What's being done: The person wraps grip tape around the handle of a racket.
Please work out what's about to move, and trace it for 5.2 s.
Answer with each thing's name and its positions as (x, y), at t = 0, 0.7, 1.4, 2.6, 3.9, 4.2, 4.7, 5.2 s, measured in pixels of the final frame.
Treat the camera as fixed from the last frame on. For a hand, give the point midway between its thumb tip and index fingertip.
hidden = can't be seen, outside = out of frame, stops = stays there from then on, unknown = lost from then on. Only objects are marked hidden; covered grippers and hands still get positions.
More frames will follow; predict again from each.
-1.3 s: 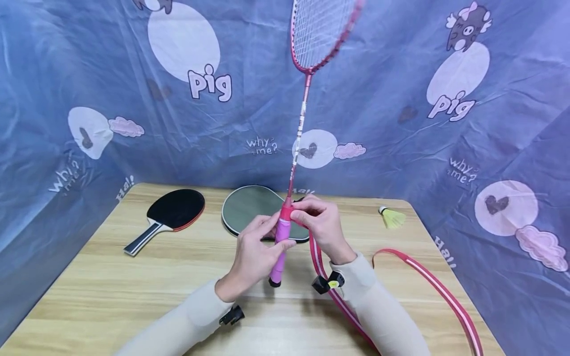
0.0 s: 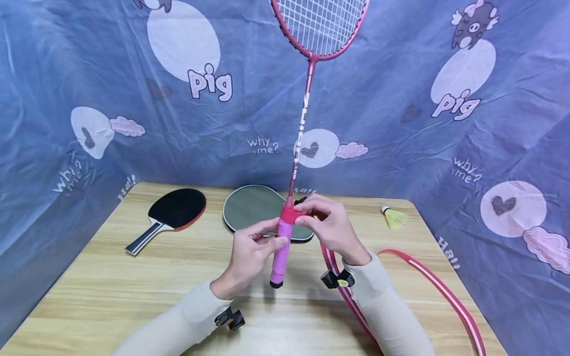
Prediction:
pink badminton racket: (303, 123) (306, 120) (315, 118) (297, 122) (288, 120) (309, 121) (305, 117) (323, 115)

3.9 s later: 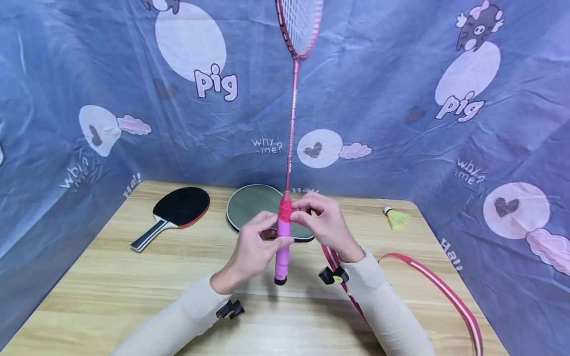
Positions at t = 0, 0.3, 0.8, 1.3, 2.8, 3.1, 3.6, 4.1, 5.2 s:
pink badminton racket: (293, 121) (313, 121) (310, 118) (328, 116) (300, 112) (309, 114) (313, 106) (330, 110) (322, 112)
right hand: (295, 214) (298, 215) (298, 213) (300, 211) (298, 215) (303, 215) (306, 217) (301, 213) (304, 218)

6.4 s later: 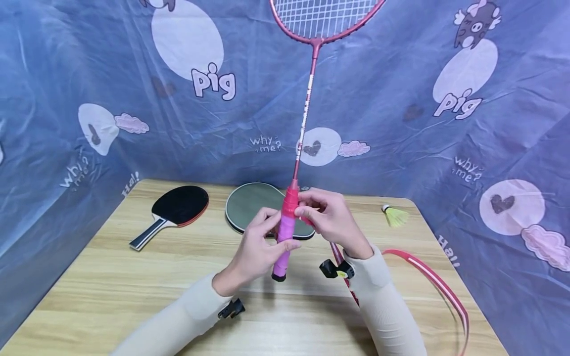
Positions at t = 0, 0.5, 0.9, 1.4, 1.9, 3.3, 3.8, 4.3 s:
red grip tape strip: (353, 293) (352, 292) (356, 295) (353, 293) (353, 295) (339, 293) stops
right hand: (297, 208) (297, 208) (298, 214) (297, 215) (299, 217) (296, 222) (297, 215) (295, 214)

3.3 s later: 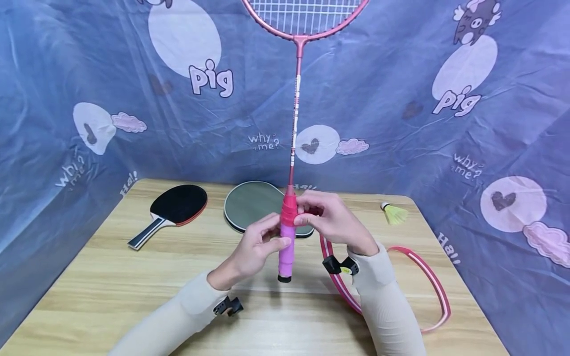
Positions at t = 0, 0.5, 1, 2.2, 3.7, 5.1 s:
pink badminton racket: (297, 105) (307, 100) (314, 101) (311, 100) (295, 98) (317, 95)
left hand: (298, 232) (296, 225) (295, 228) (293, 227) (306, 241) (300, 232)

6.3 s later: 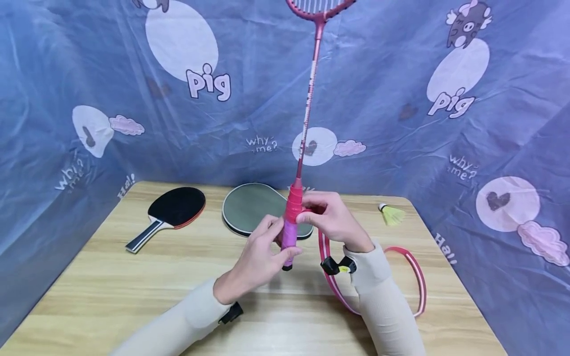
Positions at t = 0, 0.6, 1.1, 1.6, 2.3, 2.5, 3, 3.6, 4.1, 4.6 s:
pink badminton racket: (311, 94) (303, 93) (299, 90) (311, 86) (307, 85) (314, 89) (309, 86) (303, 92) (295, 92) (305, 92)

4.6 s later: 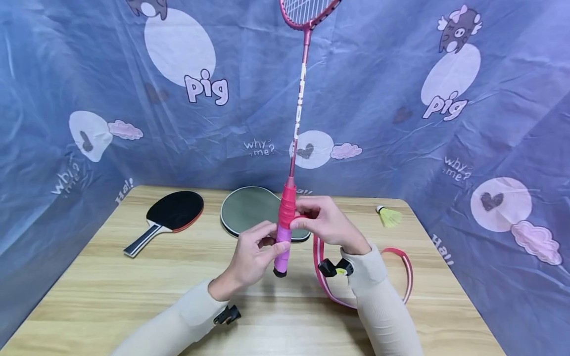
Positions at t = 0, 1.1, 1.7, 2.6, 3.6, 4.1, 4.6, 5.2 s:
pink badminton racket: (301, 96) (310, 96) (310, 97) (300, 90) (288, 91) (295, 91) stops
left hand: (293, 240) (293, 247) (294, 255) (292, 235) (290, 237) (293, 239) (294, 245) (298, 249)

